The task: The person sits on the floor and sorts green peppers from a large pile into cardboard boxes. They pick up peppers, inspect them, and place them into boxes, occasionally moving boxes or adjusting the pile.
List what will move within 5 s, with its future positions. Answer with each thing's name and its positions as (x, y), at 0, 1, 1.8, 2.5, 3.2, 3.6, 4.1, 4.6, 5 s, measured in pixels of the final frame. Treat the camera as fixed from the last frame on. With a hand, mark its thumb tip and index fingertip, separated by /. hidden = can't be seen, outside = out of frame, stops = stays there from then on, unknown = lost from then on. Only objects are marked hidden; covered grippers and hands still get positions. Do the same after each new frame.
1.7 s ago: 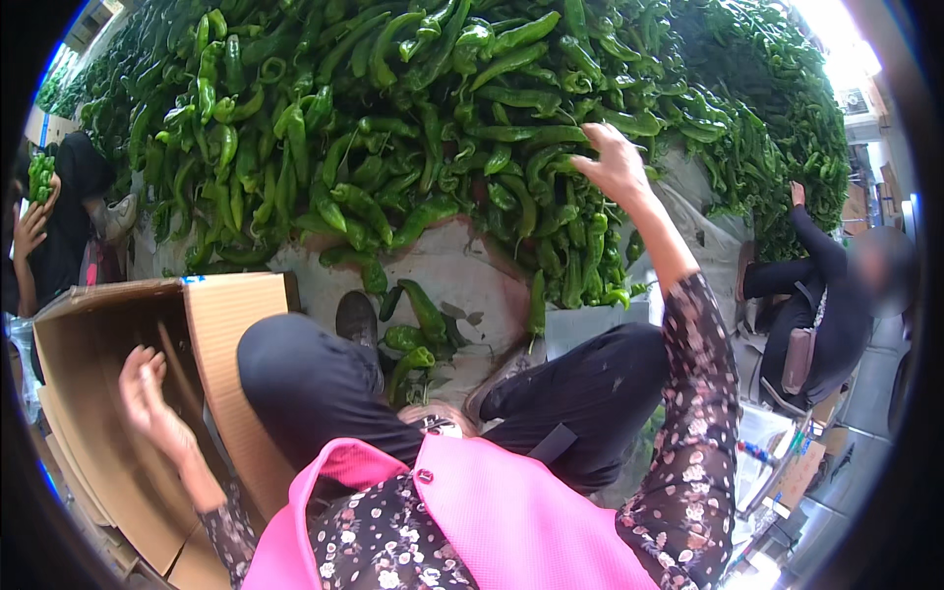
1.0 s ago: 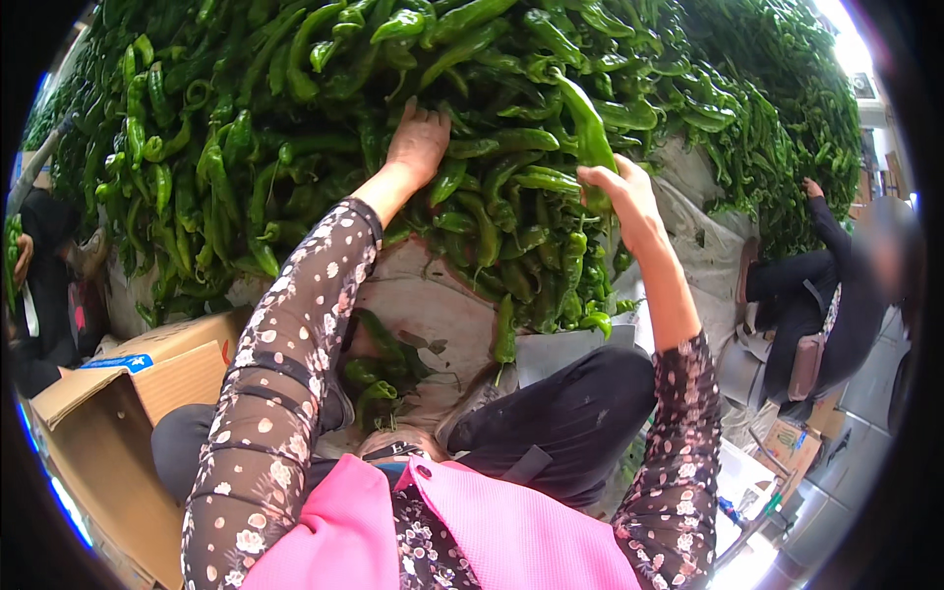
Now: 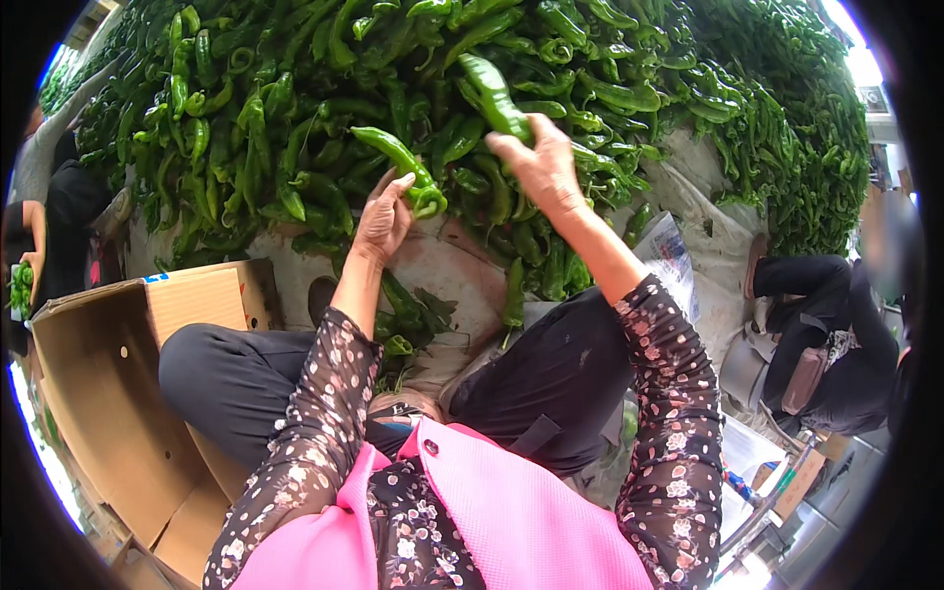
bunch of green peppers: (398, 162) (365, 187) (351, 206) (354, 294) (113, 455) (259, 367) hidden hidden hidden
long glossy green pepper: (496, 100) (357, 177) (341, 205) (341, 330) (119, 407) hidden hidden hidden hidden
long light green pepper: hidden (448, 126) (361, 179) hidden hidden hidden hidden hidden hidden
thick green pepper: hidden hidden (424, 84) (359, 259) (95, 393) hidden hidden hidden hidden
left hand: (410, 175)/(419, 161) (358, 188)/(386, 164) (346, 213)/(376, 178) (314, 256)/(375, 234) (88, 432)/(58, 355) (280, 387)/(275, 367) (264, 385)/(256, 374) (216, 279)/(219, 265) (323, 196)/(327, 187)
right hand: (494, 145)/(507, 131) (430, 110)/(468, 113) (425, 99)/(431, 71) (348, 283)/(350, 226) (351, 144)/(350, 95) (568, 177)/(566, 162) (485, 211)/(485, 196) (510, 68)/(503, 18) (503, 56)/(488, 10)

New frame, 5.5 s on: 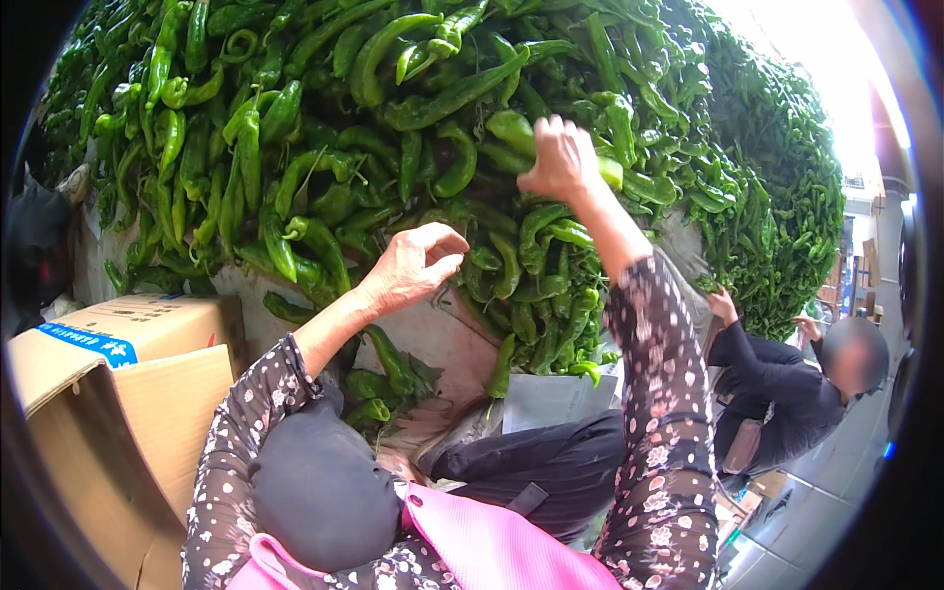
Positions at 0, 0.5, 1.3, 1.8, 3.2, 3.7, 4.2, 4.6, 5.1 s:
bunch of large light green peppers: (543, 150) (483, 261) (431, 270) (388, 247) (369, 272) (366, 265) (356, 279) (333, 266) (84, 493)
bent wrinkled green pepper: hidden hidden hidden (531, 194) (521, 213) stops
pair of long green peppers: hidden hidden hidden hidden hidden hidden hidden (677, 163) (680, 231)
left hand: (457, 262)/(462, 249) (469, 220)/(484, 230) (436, 267)/(471, 255) (380, 250)/(423, 219) (320, 262)/(406, 240) (329, 260)/(402, 241) (323, 282)/(395, 250) (275, 300)/(378, 220) unknown
right hand: (526, 178)/(547, 137) (467, 302)/(497, 268) (590, 126)/(635, 124) (534, 234)/(544, 206) (658, 178)/(663, 160) (636, 223)/(648, 199) (621, 130)/(652, 153) (647, 154)/(667, 165) (679, 213)/(678, 200)

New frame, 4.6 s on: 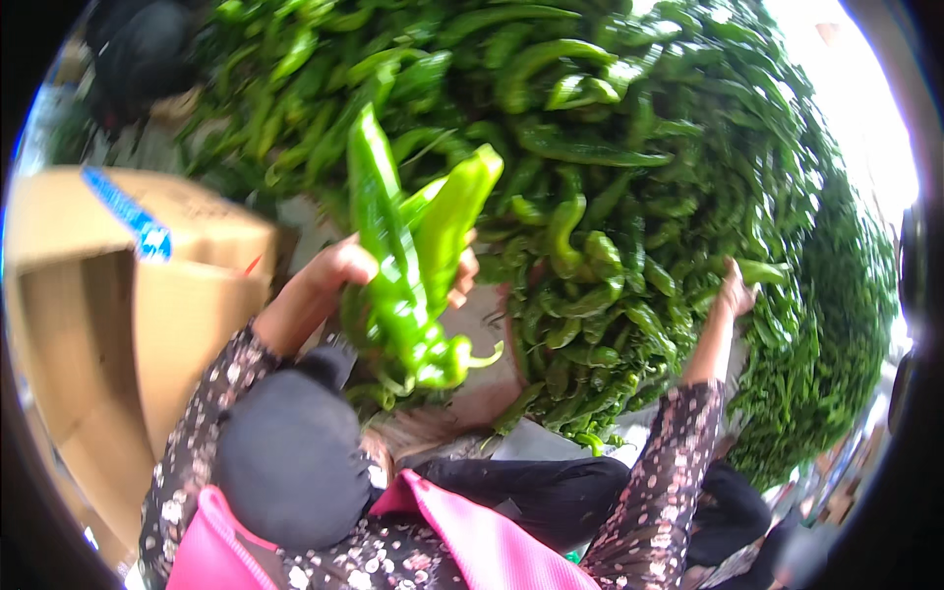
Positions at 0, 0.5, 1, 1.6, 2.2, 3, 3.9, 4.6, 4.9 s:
bunch of large light green peppers: (410, 258) (45, 405) (189, 320) hidden hidden hidden hidden hidden hidden
pair of long green peppers: (752, 273) (736, 346) (691, 416) (104, 448) (102, 294) hidden hidden hidden hidden
bunch of green peppers: hidden hidden hidden hidden hidden hidden (368, 168) (355, 302) (348, 310)
tapered green pepper: hidden hidden hidden hidden hidden hidden (510, 288) (384, 303) (371, 315)
curved pointed green pepper: hidden hidden hidden hidden hidden hidden hidden (478, 180) (419, 219)
right hand: (728, 253)/(743, 270) (743, 331)/(746, 315) (712, 399)/(712, 378) unknown

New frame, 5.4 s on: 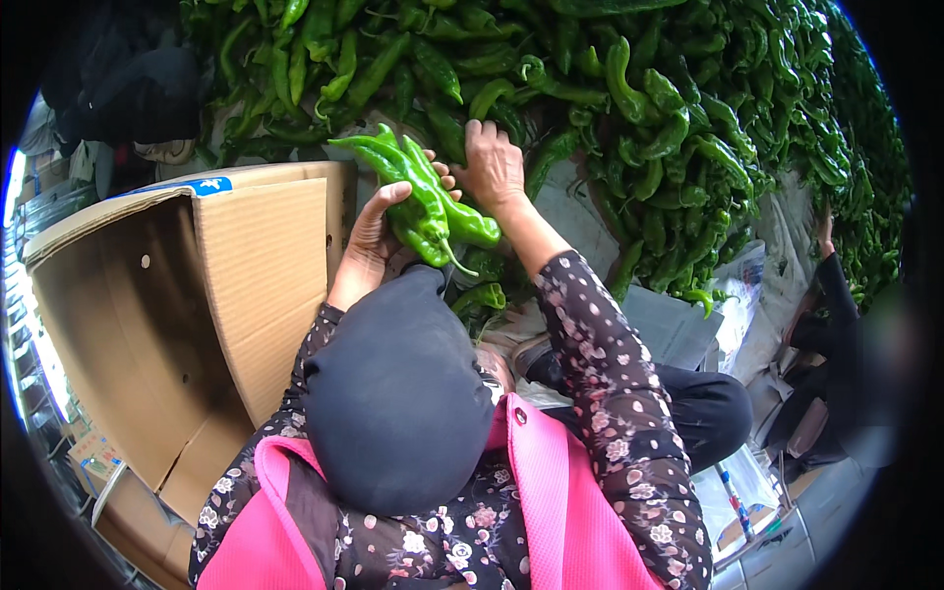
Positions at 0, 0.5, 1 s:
bunch of green peppers: (422, 199) (421, 190) (373, 167)
tapered green pepper: (457, 214) (437, 202) (406, 175)
curved pointed green pepper: (407, 180) (399, 184) (343, 170)
thick green pepper: (448, 130) (459, 176) (436, 129)
left hand: (402, 184)/(429, 154) (384, 191)/(430, 157) (339, 208)/(405, 102)
right hand: (458, 165)/(475, 135) (479, 165)/(489, 167) (550, 167)/(538, 156)

